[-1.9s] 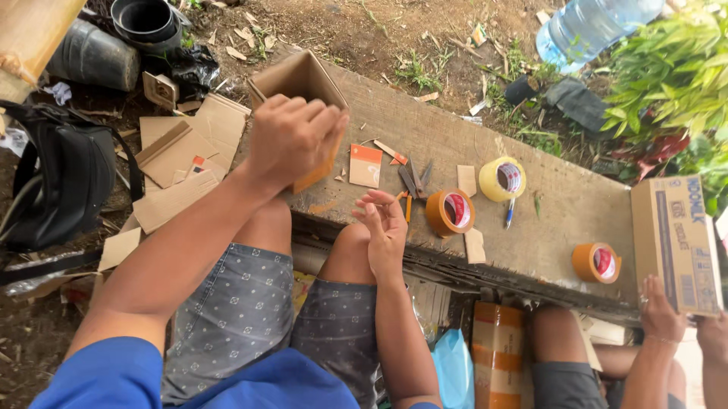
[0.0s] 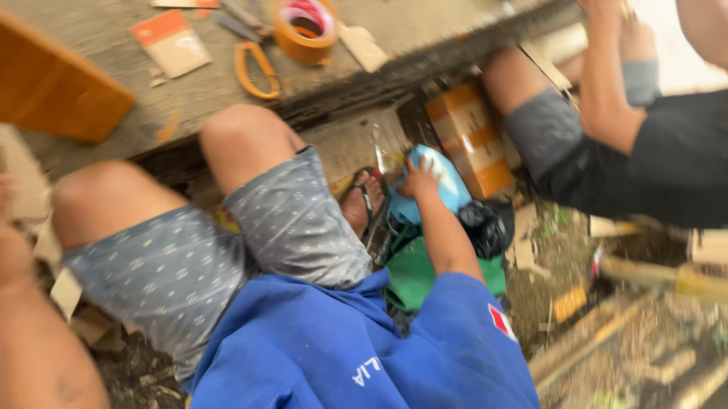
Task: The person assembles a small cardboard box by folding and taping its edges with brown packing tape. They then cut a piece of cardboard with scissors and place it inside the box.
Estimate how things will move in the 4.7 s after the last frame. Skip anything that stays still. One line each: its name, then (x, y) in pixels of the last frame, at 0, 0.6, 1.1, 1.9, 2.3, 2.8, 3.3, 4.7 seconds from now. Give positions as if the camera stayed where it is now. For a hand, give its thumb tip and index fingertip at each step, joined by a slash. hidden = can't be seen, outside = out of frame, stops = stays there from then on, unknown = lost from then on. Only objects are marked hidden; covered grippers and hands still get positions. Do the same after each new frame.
flat cardboard piece with orange print: hidden hidden hidden (95, 237) (46, 189) (289, 103) (166, 92) (200, 49)
brown packing tape roll: (305, 27) (305, 27) (305, 27) (305, 27) (305, 27) (300, 25) (295, 23) outside
left hand: (44, 222)/(39, 220) (139, 283)/(140, 284) (125, 270)/(95, 273) (96, 263)/(96, 258) (88, 249)/(73, 239) (174, 168)/(222, 129) (157, 145)/(156, 119) (208, 136)/(218, 100)
right hand: (393, 195)/(407, 162) (433, 105)/(422, 109) (286, 27)/(293, 27) outside (243, 44)/(237, 34) (271, 12)/(260, 34) (306, 49)/(317, 12) (200, 57)/(182, 28)

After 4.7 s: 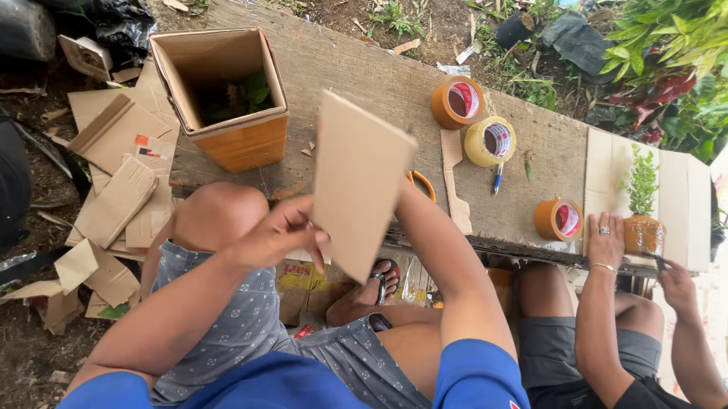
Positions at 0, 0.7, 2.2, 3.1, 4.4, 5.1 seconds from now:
flat cardboard piece with orange print: (358, 182) (382, 160) (378, 93) (393, 133) stops
orange-handled scissors: (421, 184) (425, 205) (444, 204) (401, 199) stops
left hand: (324, 239)/(344, 215) (359, 200)/(363, 173) (345, 113)/(356, 113) (363, 139)/(375, 139) stops
right hand: (320, 154)/(321, 131) (401, 188)/(424, 179) (460, 194)/(427, 219) (398, 200)/(395, 216) (400, 215)/(399, 216) (400, 211)/(404, 226)

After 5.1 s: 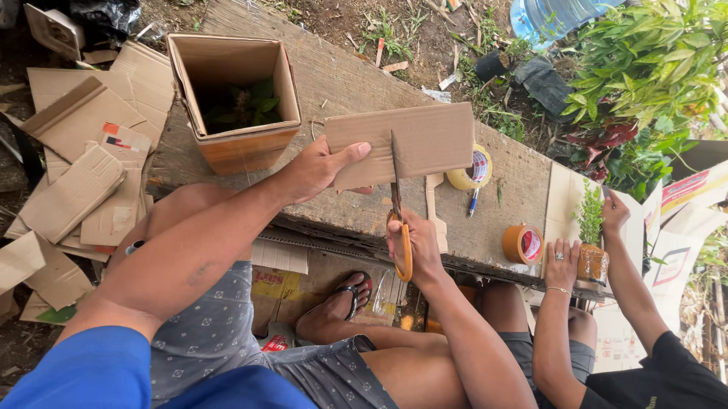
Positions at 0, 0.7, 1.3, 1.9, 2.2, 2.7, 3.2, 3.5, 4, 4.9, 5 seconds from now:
flat cardboard piece with orange print: (396, 144) (391, 142) (344, 146) (377, 204) (361, 147) (359, 149) (358, 152) (359, 152) (368, 166) (379, 174) (383, 173)
orange-handled scissors: (398, 214) (394, 208) (397, 194) (450, 175) (419, 213) (405, 214) (403, 212) (403, 213) (404, 211) (401, 201) (401, 201)
left hand: (363, 146)/(376, 146) (361, 147)/(367, 152) (337, 137)/(346, 140) (381, 191)/(393, 188) (366, 153)/(375, 144) (363, 154)/(370, 142) (364, 156)/(374, 145) (369, 153)/(376, 141) (383, 171)/(388, 160) (387, 174)/(389, 171) (388, 172)/(391, 172)
right hand: (391, 220)/(391, 234) (387, 209)/(390, 230) (395, 183)/(385, 203) (410, 192)/(431, 189) (406, 208)/(407, 209) (394, 221)/(399, 216) (388, 220)/(403, 224) (390, 219)/(407, 228) (395, 215)/(401, 221) (421, 177)/(408, 184) (416, 183)/(402, 190)

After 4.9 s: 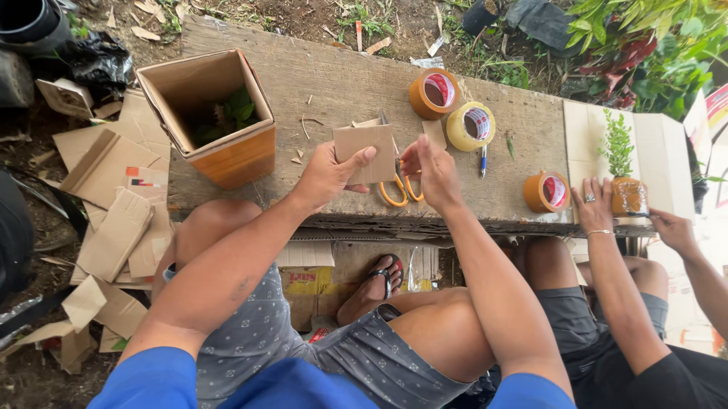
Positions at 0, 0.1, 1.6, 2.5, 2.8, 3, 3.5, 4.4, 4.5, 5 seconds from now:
tall cardboard box wrapped in brown tape: (214, 118) (214, 118) (214, 118) (214, 118) (214, 118) (214, 118) (214, 118) (214, 118) (214, 118) (200, 88)
flat cardboard piece with orange print: (364, 153) (368, 152) (336, 124) (336, 125) (337, 126) (348, 137) (346, 135) (363, 169) (330, 176) (175, 71)
orange-handled scissors: (395, 176) (395, 176) (391, 168) (391, 170) (392, 171) (394, 170) (396, 168) (367, 190) stops
left hand: (371, 151)/(375, 149) (371, 150)/(377, 150) (348, 126)/(352, 116) (352, 129)/(356, 119) (352, 131)/(357, 121) (361, 140)/(366, 129) (360, 138)/(364, 129) (366, 204)/(354, 148) (334, 215)/(313, 139) (203, 127)/(118, 19)
right hand: (410, 148)/(401, 159) (403, 154)/(394, 165) (368, 189)/(398, 171) (371, 194)/(404, 183) (375, 191)/(410, 187) (376, 188)/(410, 185) (385, 174)/(408, 183) (379, 164)/(373, 156) (350, 161)/(343, 152) (167, 33)/(173, 6)

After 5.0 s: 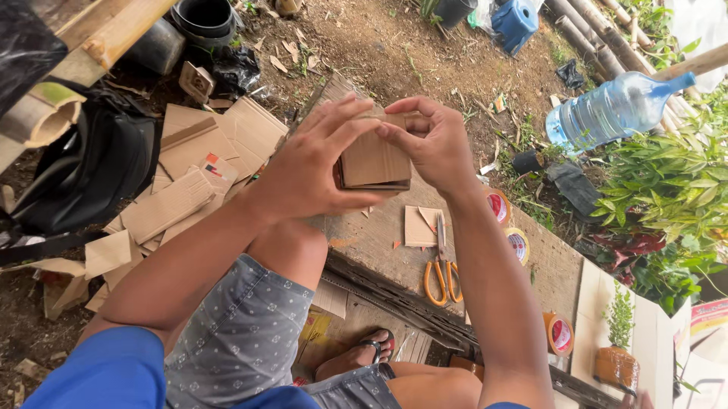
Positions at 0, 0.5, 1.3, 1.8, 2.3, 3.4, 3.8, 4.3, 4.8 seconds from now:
tall cardboard box wrapped in brown tape: (366, 161) (356, 191) (355, 188) (369, 198) (381, 214) (374, 235) (380, 204) (371, 240) (374, 203)
flat cardboard piece with orange print: (375, 153) (367, 182) (375, 186) (393, 196) (405, 215) (404, 243) (409, 211) (399, 245) (402, 208)
left hand: (378, 198)/(375, 118) (359, 224)/(373, 128) (372, 226)/(355, 141) (376, 274)/(370, 178) (383, 255)/(422, 172) (386, 276)/(419, 215) (392, 243)/(418, 188) (382, 278)/(411, 225) (388, 250)/(416, 187)
right hand: (381, 128)/(388, 111) (377, 227)/(395, 140) (392, 225)/(419, 154) (367, 239)/(411, 163) (406, 256)/(412, 176) (398, 276)/(422, 203) (416, 248)/(442, 177) (395, 281)/(427, 211) (400, 248)/(425, 179)

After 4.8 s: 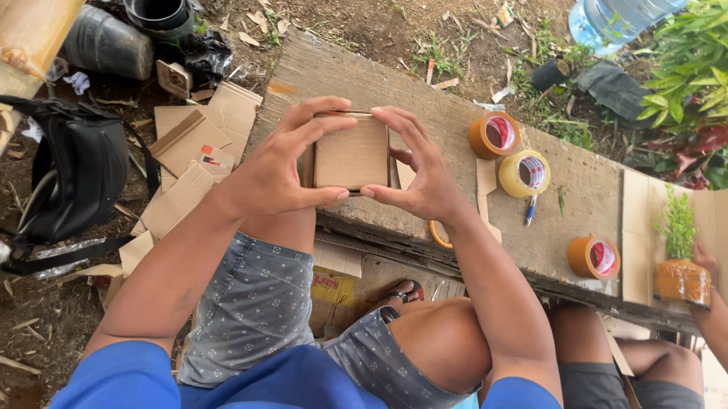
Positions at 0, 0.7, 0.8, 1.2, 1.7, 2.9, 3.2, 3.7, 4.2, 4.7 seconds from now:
tall cardboard box wrapped in brown tape: (344, 156) (345, 160) (345, 164) (343, 164) (351, 166) (348, 134) (345, 131) (333, 104) (343, 112) (339, 132)
flat cardboard piece with orange print: (351, 152) (353, 157) (354, 160) (352, 161) (359, 164) (355, 128) (352, 119) (334, 84) (354, 95) (347, 125)
left hand: (343, 200)/(355, 125) (344, 200)/(353, 121) (344, 207)/(354, 124) (339, 207)/(354, 129) (345, 206)/(359, 133) (344, 171)/(355, 110) (338, 162)/(353, 97) (350, 133)/(318, 67) (353, 170)/(324, 59) (314, 156)/(359, 61)
right hand: (364, 196)/(375, 114) (367, 201)/(369, 115) (368, 199)/(368, 116) (367, 203)/(369, 121) (370, 208)/(375, 124) (362, 180)/(372, 87) (364, 167)/(367, 83) (363, 131)/(372, 52) (354, 148)/(383, 73) (358, 176)/(389, 80)

